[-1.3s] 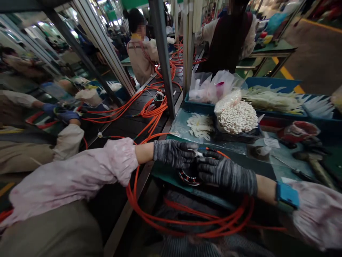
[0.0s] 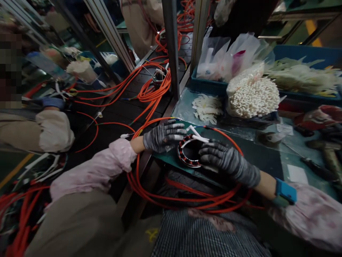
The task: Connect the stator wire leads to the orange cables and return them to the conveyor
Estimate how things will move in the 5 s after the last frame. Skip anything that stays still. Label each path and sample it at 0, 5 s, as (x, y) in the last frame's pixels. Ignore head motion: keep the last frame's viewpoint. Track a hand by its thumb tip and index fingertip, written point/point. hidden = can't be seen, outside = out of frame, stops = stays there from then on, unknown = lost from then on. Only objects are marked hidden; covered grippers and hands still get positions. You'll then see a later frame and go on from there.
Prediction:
coiled orange cable: (198, 203) (204, 207)
left hand: (174, 150)/(183, 145) (181, 127)/(185, 128)

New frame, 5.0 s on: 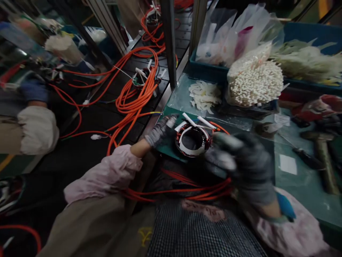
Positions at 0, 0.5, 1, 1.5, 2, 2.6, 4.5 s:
ring-shaped stator with white-sleeved leads: (192, 141) (195, 141) (195, 158) (197, 159) (206, 161) (205, 163) (202, 137)
coiled orange cable: (195, 194) (194, 194) (193, 192) (194, 191) (201, 191) (202, 192) (213, 188)
left hand: (176, 115)/(180, 116) (192, 139)/(197, 130) unknown

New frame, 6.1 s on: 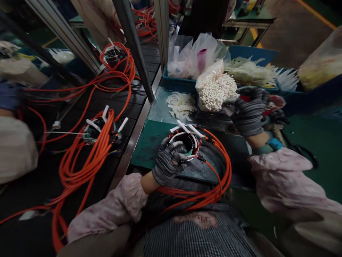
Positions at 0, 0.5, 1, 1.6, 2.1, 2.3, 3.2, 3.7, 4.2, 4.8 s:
ring-shaped stator with white-sleeved leads: (184, 145) (184, 145) (184, 144) (184, 144) (183, 145) (184, 145) (184, 145) (184, 145) (179, 145) (177, 145)
coiled orange cable: (206, 196) (203, 197) (203, 198) (203, 197) (202, 197) (202, 196) (202, 198) (200, 199) (197, 197) (198, 190)
thin white tie: hidden (212, 160) (198, 172) (199, 168) (186, 141) hidden hidden hidden hidden hidden
left hand: (189, 161)/(187, 158) (189, 162)/(187, 159) (189, 162)/(186, 159) (190, 161)/(187, 159) (190, 160)/(187, 159) (190, 162)/(189, 159) (191, 161)/(189, 159) (182, 160)/(186, 156) (171, 155)/(174, 154) (176, 159)/(173, 156)
right hand: (221, 107)/(226, 102) (243, 143)/(243, 139) (224, 184)/(207, 188) (220, 176)/(208, 184) (185, 148)/(187, 151) (190, 141)/(185, 144) (194, 166)/(189, 168) (191, 135)/(192, 121) (177, 137)/(167, 135) (196, 143)/(189, 135)

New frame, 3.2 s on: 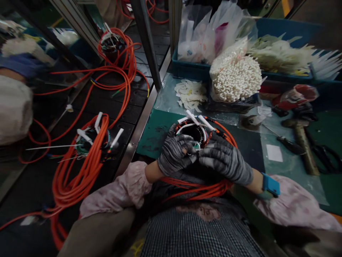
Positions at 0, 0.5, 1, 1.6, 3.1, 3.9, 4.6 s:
ring-shaped stator with white-sleeved leads: (191, 136) (191, 137) (186, 136) (183, 136) stops
coiled orange cable: (206, 191) (204, 192) (201, 189) (202, 183) (194, 183) stops
thin white tie: hidden hidden hidden hidden (194, 161) (182, 153) hidden
left hand: (197, 154)/(195, 151) (187, 152)/(193, 148) (176, 147)/(180, 145) (181, 151)/(178, 147) (185, 153)/(179, 148) stops
right hand: (201, 160)/(195, 161) (199, 127)/(202, 111) (184, 128)/(173, 125) (203, 135)/(197, 127) (212, 172)/(202, 174) (184, 144)/(181, 142) unknown

